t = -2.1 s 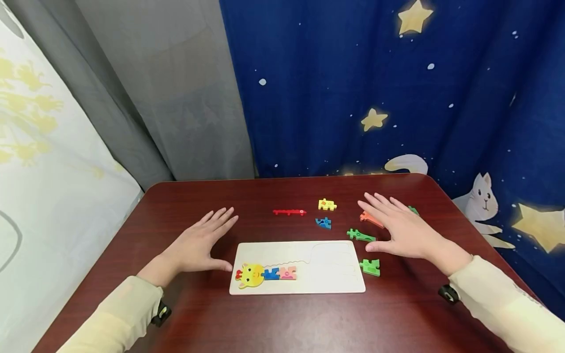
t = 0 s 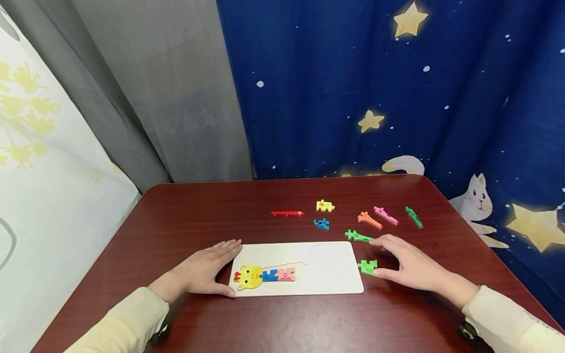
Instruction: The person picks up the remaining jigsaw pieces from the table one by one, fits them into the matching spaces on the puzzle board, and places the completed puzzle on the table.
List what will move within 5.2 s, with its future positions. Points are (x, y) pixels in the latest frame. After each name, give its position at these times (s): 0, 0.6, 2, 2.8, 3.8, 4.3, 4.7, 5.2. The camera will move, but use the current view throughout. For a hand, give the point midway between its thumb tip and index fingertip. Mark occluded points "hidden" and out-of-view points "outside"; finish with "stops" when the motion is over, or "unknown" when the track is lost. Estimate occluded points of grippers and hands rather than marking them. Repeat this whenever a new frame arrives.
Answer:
light green square jigsaw piece: (368, 267) (368, 267) (368, 267) (371, 265) (369, 257) (362, 253) (351, 253) (338, 256)
right hand: (367, 259) (368, 268) (368, 270) (369, 269) (369, 260) (362, 256) (351, 256) (339, 259)

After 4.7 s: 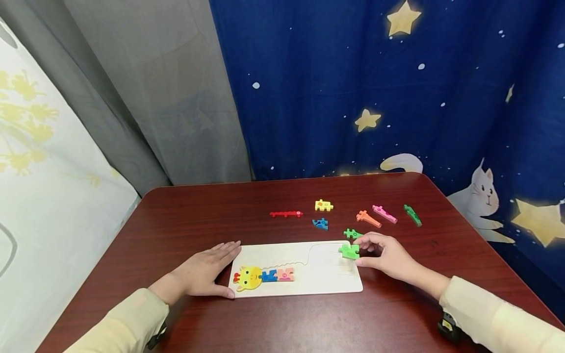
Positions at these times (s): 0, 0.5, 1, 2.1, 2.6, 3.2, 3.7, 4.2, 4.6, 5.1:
light green square jigsaw piece: (350, 252) (336, 255) (325, 258) (306, 267) (302, 270) stops
right hand: (350, 255) (337, 258) (326, 260) (305, 269) (301, 273) (300, 275) stops

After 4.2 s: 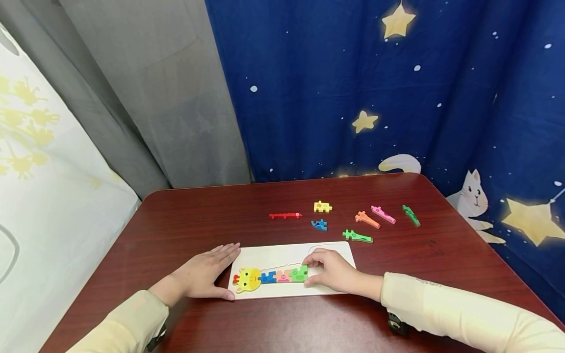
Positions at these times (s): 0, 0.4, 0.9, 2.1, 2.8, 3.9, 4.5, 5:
right hand: (297, 278) (297, 278) (297, 278) (297, 277) (298, 267) (297, 239) (299, 222) (295, 213)

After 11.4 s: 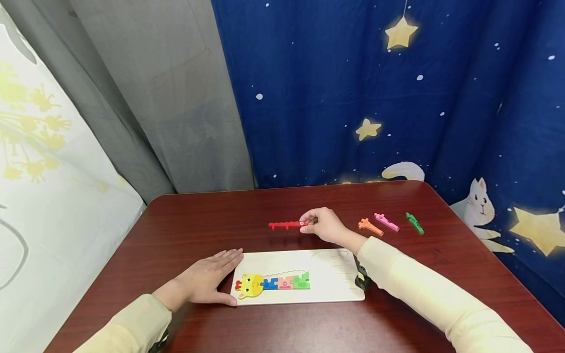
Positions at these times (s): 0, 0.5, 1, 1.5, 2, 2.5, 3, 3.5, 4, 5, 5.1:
long red jigsaw piece: (287, 225) (286, 233) (283, 243) (283, 251) (281, 261) (282, 266) (282, 269) stops
right hand: (296, 228) (294, 236) (292, 247) (292, 254) (290, 264) (290, 269) (290, 271) (292, 273) stops

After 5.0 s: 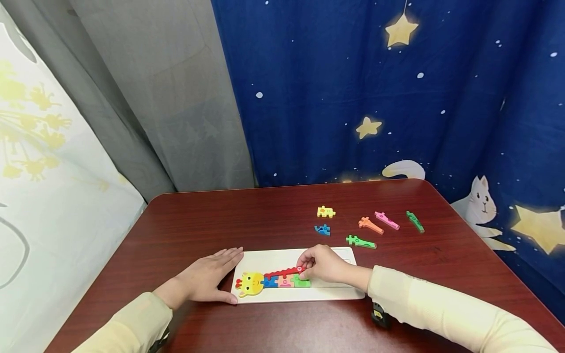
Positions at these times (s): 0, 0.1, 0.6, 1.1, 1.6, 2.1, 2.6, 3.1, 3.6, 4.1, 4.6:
right hand: (294, 275) (294, 275) (294, 275) (294, 276) (294, 276) (294, 275) (294, 264) (300, 247) (312, 224) (323, 211) (326, 205)

